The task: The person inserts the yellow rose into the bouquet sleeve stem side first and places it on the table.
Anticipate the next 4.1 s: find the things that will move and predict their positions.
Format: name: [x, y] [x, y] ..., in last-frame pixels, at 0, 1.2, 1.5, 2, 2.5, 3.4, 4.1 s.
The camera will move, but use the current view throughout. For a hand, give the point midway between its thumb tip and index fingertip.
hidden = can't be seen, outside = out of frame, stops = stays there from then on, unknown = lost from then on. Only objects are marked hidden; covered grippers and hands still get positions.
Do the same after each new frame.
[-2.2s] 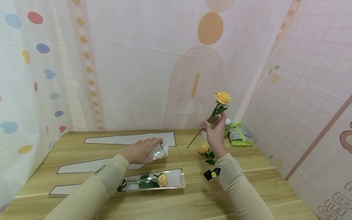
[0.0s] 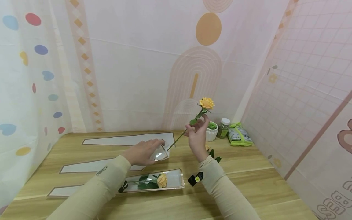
yellow rose: [195, 120] [190, 123] [188, 125] [188, 127] [186, 128] [182, 133] [177, 137]
right hand: [186, 118] [179, 119] [177, 121] [184, 120] [184, 121] [181, 123] [179, 126]

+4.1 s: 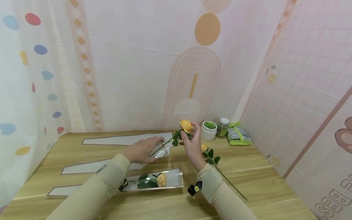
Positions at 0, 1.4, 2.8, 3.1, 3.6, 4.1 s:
yellow rose: [177, 136] [176, 140] [172, 141] [172, 142] [169, 143] [167, 144]
right hand: [178, 126] [183, 130] [179, 132] [178, 132] [176, 134] [173, 135]

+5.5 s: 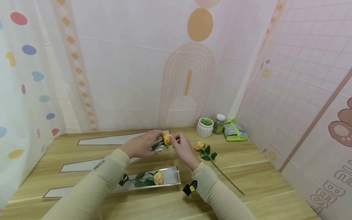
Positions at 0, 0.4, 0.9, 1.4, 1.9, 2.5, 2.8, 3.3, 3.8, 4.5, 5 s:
yellow rose: [158, 145] [157, 146] [155, 147] [155, 147] [155, 148] [155, 148] [154, 149] [149, 153] [143, 157] [143, 160] [144, 160]
left hand: [153, 143] [152, 146] [152, 146] [151, 146] [152, 145] [153, 146] [154, 147] [155, 145] [129, 157] [116, 161] [116, 161]
right hand: [163, 137] [161, 139] [159, 141] [157, 142] [157, 141] [154, 142] [153, 146] [151, 149] [161, 157] [166, 158] [164, 159]

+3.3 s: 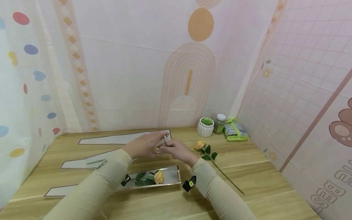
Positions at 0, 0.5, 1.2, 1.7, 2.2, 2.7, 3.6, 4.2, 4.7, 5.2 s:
yellow rose: [149, 152] [144, 156] stops
clear bouquet sleeve: [125, 155] [130, 158] stops
clear bouquet sleeve: [130, 137] [130, 137] [130, 137] [130, 137] [130, 137] [130, 137] [132, 139] [134, 139] [138, 138] [142, 137]
left hand: [155, 145] [130, 156] [117, 160] stops
right hand: [152, 149] [162, 157] [166, 158] [165, 159] [166, 153] [166, 135] [165, 138] [163, 129] [164, 124] [163, 123]

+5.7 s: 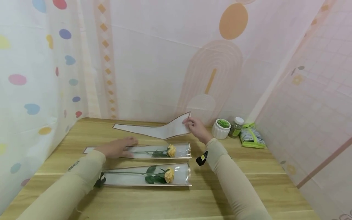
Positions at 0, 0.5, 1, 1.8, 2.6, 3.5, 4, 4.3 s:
clear bouquet sleeve: [157, 131] [155, 131] [152, 125] [143, 130] [141, 133] [145, 133] stops
left hand: [130, 146] [147, 130] [146, 122] [164, 139] [157, 136] [158, 134] stops
right hand: [176, 125] [165, 124] [165, 122] [157, 129] [154, 130] [161, 135] [163, 134] [169, 130]

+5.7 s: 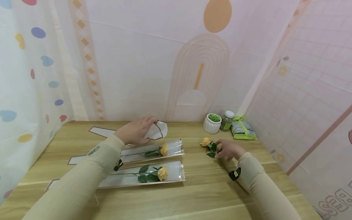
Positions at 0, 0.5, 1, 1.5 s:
yellow rose: hidden [216, 155] [218, 154] [221, 147]

